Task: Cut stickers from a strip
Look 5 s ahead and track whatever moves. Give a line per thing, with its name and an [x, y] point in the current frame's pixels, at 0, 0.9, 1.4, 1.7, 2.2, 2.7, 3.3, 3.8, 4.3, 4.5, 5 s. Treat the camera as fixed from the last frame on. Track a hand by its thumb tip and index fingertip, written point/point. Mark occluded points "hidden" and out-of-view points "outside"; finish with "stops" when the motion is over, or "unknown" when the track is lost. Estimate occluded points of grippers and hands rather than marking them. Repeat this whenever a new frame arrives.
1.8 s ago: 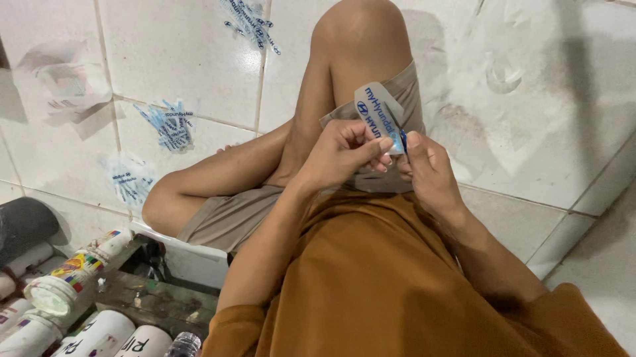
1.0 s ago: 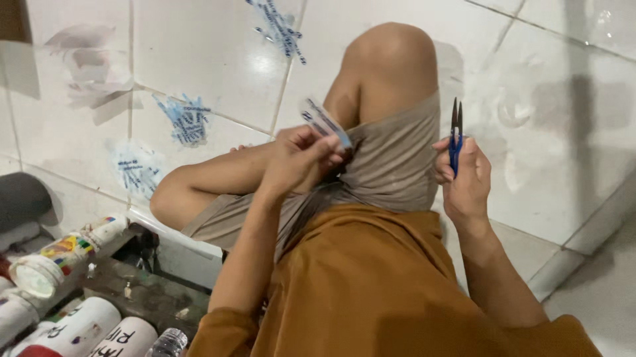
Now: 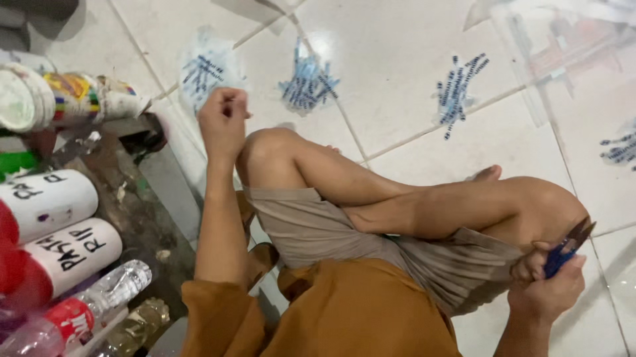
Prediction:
blue-handled thread snips: [567, 248] [612, 239] [616, 225] [610, 223] [529, 178] [519, 225] [460, 240] [460, 239] [458, 235] [460, 236] [462, 239]
translucent myHyundaiCare sticker: [452, 97] [452, 97] [451, 90] [450, 88] [457, 127] [459, 173] [461, 176] [458, 177] [452, 183] [455, 183] [458, 196]
left hand: [238, 96]/[243, 99] [451, 94]/[461, 68] [454, 94]/[465, 66] [456, 78]/[455, 75] [445, 149]/[440, 143] [448, 210]/[447, 200] [455, 216]/[450, 206] [456, 218]/[453, 209] [452, 223]/[449, 213] [451, 227]/[449, 218] [464, 209]/[458, 225]
right hand: [584, 258]/[538, 247] [616, 246]/[578, 233] [614, 237]/[577, 220] [613, 234]/[569, 219] [506, 183]/[503, 171] [545, 240]/[492, 211] [470, 255]/[439, 245] [470, 253]/[437, 248] [467, 252]/[437, 250] [471, 250]/[440, 249] [473, 252]/[442, 253]

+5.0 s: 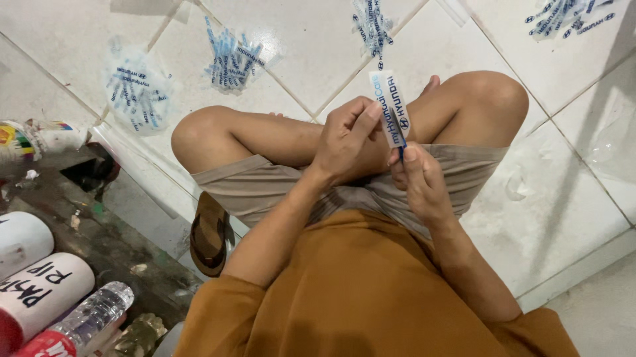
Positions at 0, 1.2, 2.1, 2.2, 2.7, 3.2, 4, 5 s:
blue-handled thread snips: [399, 141] [384, 66] [403, 15] [398, 17] [384, 45] [366, 52] [288, 72] [493, 169]
translucent myHyundaiCare sticker: [390, 107] [380, 83] [291, 34] [254, 46] [218, 48] [218, 48] hidden hidden
translucent myHyundaiCare sticker: hidden hidden hidden hidden hidden [122, 100] [151, 77] [503, 104]
left hand: [381, 104]/[386, 126] [380, 70]/[379, 88] [282, 12]/[278, 33] [245, 28]/[230, 47] [175, 94]/[180, 100] [135, 94]/[116, 102] [157, 105]/[154, 108] [519, 113]/[496, 144]
right hand: [412, 148]/[388, 164] [394, 69]/[383, 100] [410, 13]/[392, 29] [405, 15]/[388, 30] [389, 41]/[376, 56] [369, 47]/[359, 62] [285, 86]/[281, 85] [513, 169]/[466, 167]

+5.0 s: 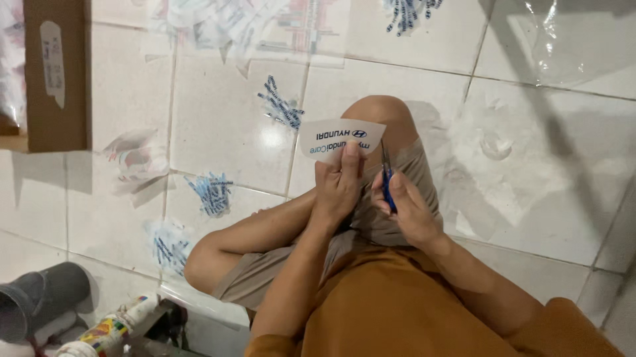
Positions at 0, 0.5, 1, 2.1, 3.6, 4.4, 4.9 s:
blue-handled thread snips: [388, 178] [395, 169] [413, 162] [433, 178] [414, 180] [480, 164] [431, 148]
translucent myHyundaiCare sticker: [341, 141] [353, 133] [391, 137] [388, 152] [397, 168] [443, 203] [396, 193]
left hand: [351, 142]/[366, 165] [372, 127]/[379, 145] [408, 131]/[415, 164] [399, 167]/[393, 200] [407, 190]/[397, 216] [440, 223]/[425, 240] [396, 212]/[383, 230]
right hand: [396, 173]/[372, 187] [407, 166]/[380, 180] [427, 161]/[402, 188] [445, 176]/[415, 189] [427, 181]/[409, 209] [499, 163]/[458, 172] [409, 164]/[413, 165]

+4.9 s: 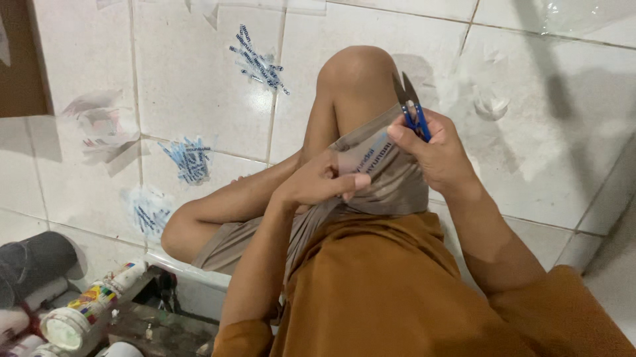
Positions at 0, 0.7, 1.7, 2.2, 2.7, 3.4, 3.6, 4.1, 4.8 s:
blue-handled thread snips: [412, 107] [394, 149] [435, 156] [387, 130] [392, 129] [383, 153] [383, 152] [388, 155] [440, 154]
translucent myHyundaiCare sticker: [372, 159] [362, 140] [396, 173] [348, 162] [334, 130] [339, 119] [341, 120] [359, 132] [409, 165]
left hand: [370, 180]/[357, 199] [367, 134]/[371, 145] [411, 184]/[404, 193] [360, 167]/[358, 179] [360, 145]/[361, 153] [357, 139]/[355, 159] [360, 141]/[356, 160] [371, 155]/[369, 168] [415, 189]/[409, 197]
right hand: [388, 126]/[393, 127] [405, 147]/[385, 167] [416, 165]/[415, 169] [368, 144]/[371, 146] [367, 137]/[367, 142] [396, 150]/[379, 172] [396, 150]/[381, 174] [400, 150]/[386, 176] [458, 153]/[425, 169]

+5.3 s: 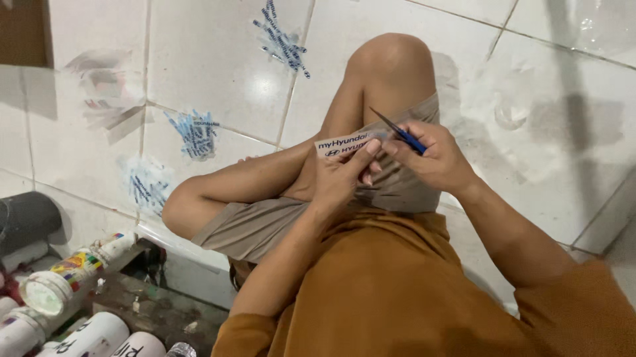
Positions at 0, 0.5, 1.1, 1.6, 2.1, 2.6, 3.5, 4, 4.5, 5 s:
blue-handled thread snips: [400, 132] [356, 115] [340, 143] [329, 132] [331, 129] [328, 124] [311, 121] [294, 121] [283, 120] [271, 128]
translucent myHyundaiCare sticker: [350, 146] [328, 140] [293, 87] [301, 90] [301, 93] [312, 103] [286, 116] [279, 127] [251, 141] [262, 145]
left hand: [377, 143]/[380, 141] [313, 148]/[312, 129] [299, 114]/[294, 108] [305, 117]/[297, 108] [307, 119]/[301, 111] [316, 129]/[311, 120] [270, 109]/[279, 125] [263, 120]/[275, 136] [241, 129]/[255, 146] [256, 128]/[266, 147]
right hand: [383, 142]/[388, 145] [359, 128]/[363, 129] [345, 145]/[330, 156] [336, 142]/[330, 157] [337, 139]/[334, 158] [332, 132]/[330, 153] [320, 129]/[321, 151] [302, 130]/[308, 151] [289, 128]/[292, 152] [269, 125]/[277, 155]

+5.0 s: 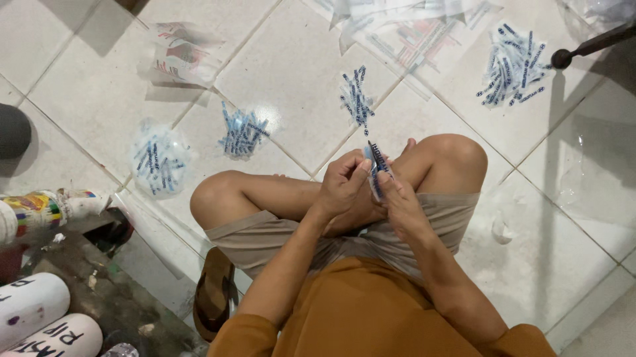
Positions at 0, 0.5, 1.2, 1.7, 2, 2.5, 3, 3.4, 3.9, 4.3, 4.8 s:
blue-handled thread snips: [380, 163] [370, 135] [347, 131] [350, 100] [354, 104] [340, 113] [341, 119] [342, 120] [269, 136] [364, 122] [473, 126]
translucent myHyundaiCare sticker: [374, 173] [296, 157] [267, 156] [192, 147] [223, 139] hidden hidden hidden hidden hidden hidden
translucent myHyundaiCare sticker: hidden hidden hidden hidden hidden hidden [146, 165] [147, 165] [184, 140] [326, 140] [430, 144]
narrow Hyundai logo strip: [381, 162] [357, 129] [335, 99] stops
left hand: [378, 158]/[375, 175] [288, 149]/[299, 152] [256, 149]/[268, 153] [181, 139]/[190, 150] [222, 131]/[222, 139] [174, 166]/[178, 177] [155, 172]/[142, 167] [154, 170]/[143, 166] [198, 157]/[174, 142] [305, 151]/[315, 157] [439, 173]/[431, 188]
right hand: [380, 160]/[372, 185] [377, 130]/[365, 149] [341, 131]/[333, 142] [343, 108]/[342, 105] [347, 114]/[345, 116] [333, 121]/[332, 128] [334, 128]/[333, 132] [336, 130]/[334, 133] [259, 145]/[256, 130] [347, 137]/[350, 141] [462, 130]/[451, 136]

